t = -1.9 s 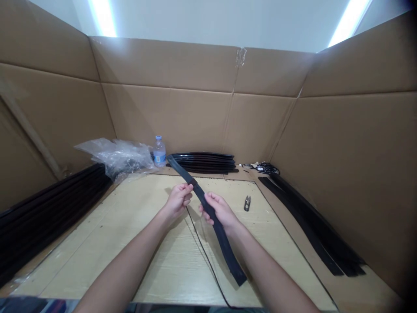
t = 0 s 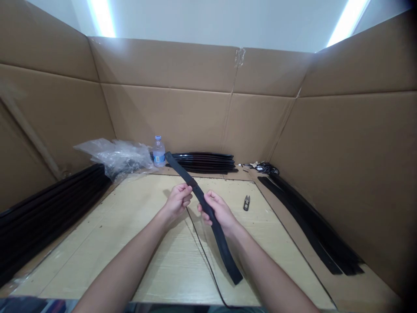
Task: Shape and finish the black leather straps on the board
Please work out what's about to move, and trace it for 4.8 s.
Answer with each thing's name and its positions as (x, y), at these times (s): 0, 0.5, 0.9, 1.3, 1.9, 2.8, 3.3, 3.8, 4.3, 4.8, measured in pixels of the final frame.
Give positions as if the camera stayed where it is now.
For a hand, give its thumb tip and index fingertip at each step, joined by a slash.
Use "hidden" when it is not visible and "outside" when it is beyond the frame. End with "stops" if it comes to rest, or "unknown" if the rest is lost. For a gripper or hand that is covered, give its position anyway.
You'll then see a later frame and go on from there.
left hand: (193, 187)/(190, 191) (189, 185)/(186, 192) (192, 188)/(188, 193) (192, 185)/(185, 190) (193, 186)/(188, 191) (195, 190)/(190, 195) (196, 190)/(193, 192) (195, 188)/(190, 195) (198, 191)/(195, 197) (201, 191)/(198, 196)
right hand: (204, 196)/(206, 200) (200, 210)/(199, 196) (198, 210)/(205, 207) (202, 199)/(201, 197) (207, 194)/(208, 199) (200, 206)/(206, 207) (200, 204)/(200, 203) (208, 193)/(209, 199) (200, 210)/(204, 206) (203, 197)/(204, 196)

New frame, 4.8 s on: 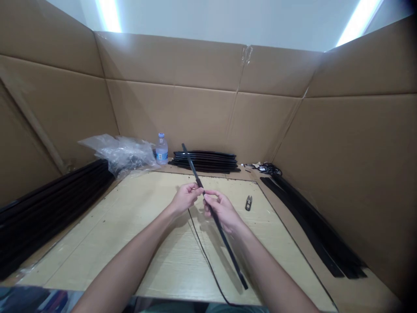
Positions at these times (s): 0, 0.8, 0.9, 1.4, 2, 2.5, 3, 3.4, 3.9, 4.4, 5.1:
long curved black strap: (211, 210) (216, 209) (217, 209) (217, 208) (216, 208) (220, 211) (218, 212) (216, 206) (210, 210) stops
left hand: (204, 189)/(200, 194) (209, 194)/(208, 199) (209, 194)/(210, 198) (207, 190)/(205, 197) (204, 189)/(202, 197) (210, 195)/(210, 203) (208, 193)/(209, 200) (204, 188)/(201, 198) (202, 191)/(200, 194) (197, 185)/(194, 193) (200, 188)/(197, 188)
right hand: (206, 196)/(207, 195) (211, 190)/(209, 198) (212, 190)/(210, 199) (213, 188)/(208, 198) (213, 190)/(209, 197) (214, 189)/(211, 202) (214, 188)/(210, 199) (212, 192)/(212, 195) (206, 210)/(201, 204) (204, 204)/(199, 206) (206, 201)/(209, 210)

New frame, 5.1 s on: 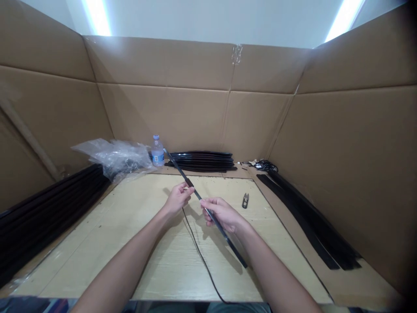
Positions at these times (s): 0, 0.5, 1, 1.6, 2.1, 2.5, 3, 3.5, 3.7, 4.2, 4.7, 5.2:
long curved black strap: (205, 208) (205, 202) (201, 199) (193, 204) (196, 201) (203, 197) (198, 202) (193, 203) (193, 204) (192, 205) (202, 199) (203, 197)
right hand: (201, 201)/(205, 210) (201, 199)/(206, 202) (204, 197)/(203, 205) (196, 204)/(196, 211) (199, 200)/(198, 207) (206, 191)/(202, 200) (202, 196)/(199, 206) (199, 199)/(197, 211) (199, 200)/(196, 212) (198, 200)/(192, 210) (205, 193)/(201, 203) (207, 192)/(203, 201)

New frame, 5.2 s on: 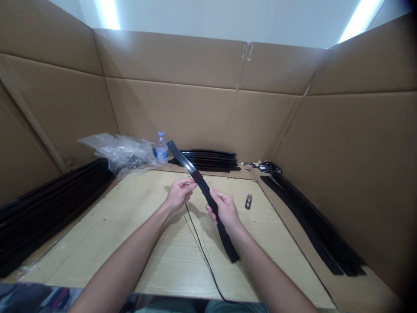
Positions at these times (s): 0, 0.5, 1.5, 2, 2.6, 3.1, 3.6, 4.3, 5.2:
long curved black strap: (208, 196) (206, 196) (210, 196) (206, 204) (208, 207) (203, 206) (197, 209) (195, 209) (207, 205)
right hand: (212, 190)/(208, 200) (210, 193)/(206, 205) (214, 190)/(209, 202) (204, 204)/(209, 207) (203, 202)/(210, 204) (200, 208)/(199, 205) (195, 215)/(194, 212) (194, 215)/(193, 212) (203, 202)/(199, 195)

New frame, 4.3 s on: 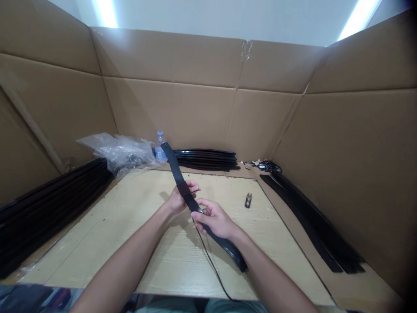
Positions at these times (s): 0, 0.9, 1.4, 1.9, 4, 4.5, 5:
long curved black strap: (195, 209) (207, 204) (206, 199) (203, 196) stops
thin dark cord: (208, 254) (205, 251) (205, 250) (196, 225) (205, 248) (205, 248) (209, 252)
right hand: (193, 215)/(192, 212) (202, 201)/(198, 195) (201, 201)/(203, 185) (236, 254)/(208, 209) unknown

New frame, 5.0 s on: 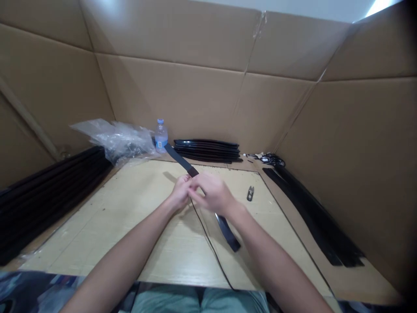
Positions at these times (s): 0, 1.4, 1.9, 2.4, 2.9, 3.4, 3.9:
thin dark cord: (210, 243) (207, 242) (206, 243) (207, 241) (200, 241) stops
left hand: (195, 174)/(199, 172) (200, 179)/(191, 181) (199, 177)/(191, 186) (193, 174)/(186, 183) (190, 176)/(192, 177) (188, 174)/(188, 182) (189, 177)/(193, 177)
right hand: (189, 192)/(193, 198) (211, 186)/(206, 197) (209, 189)/(208, 198) (215, 208)/(206, 193) (215, 194)/(212, 197) (209, 193)/(215, 195) (206, 206)/(213, 201)

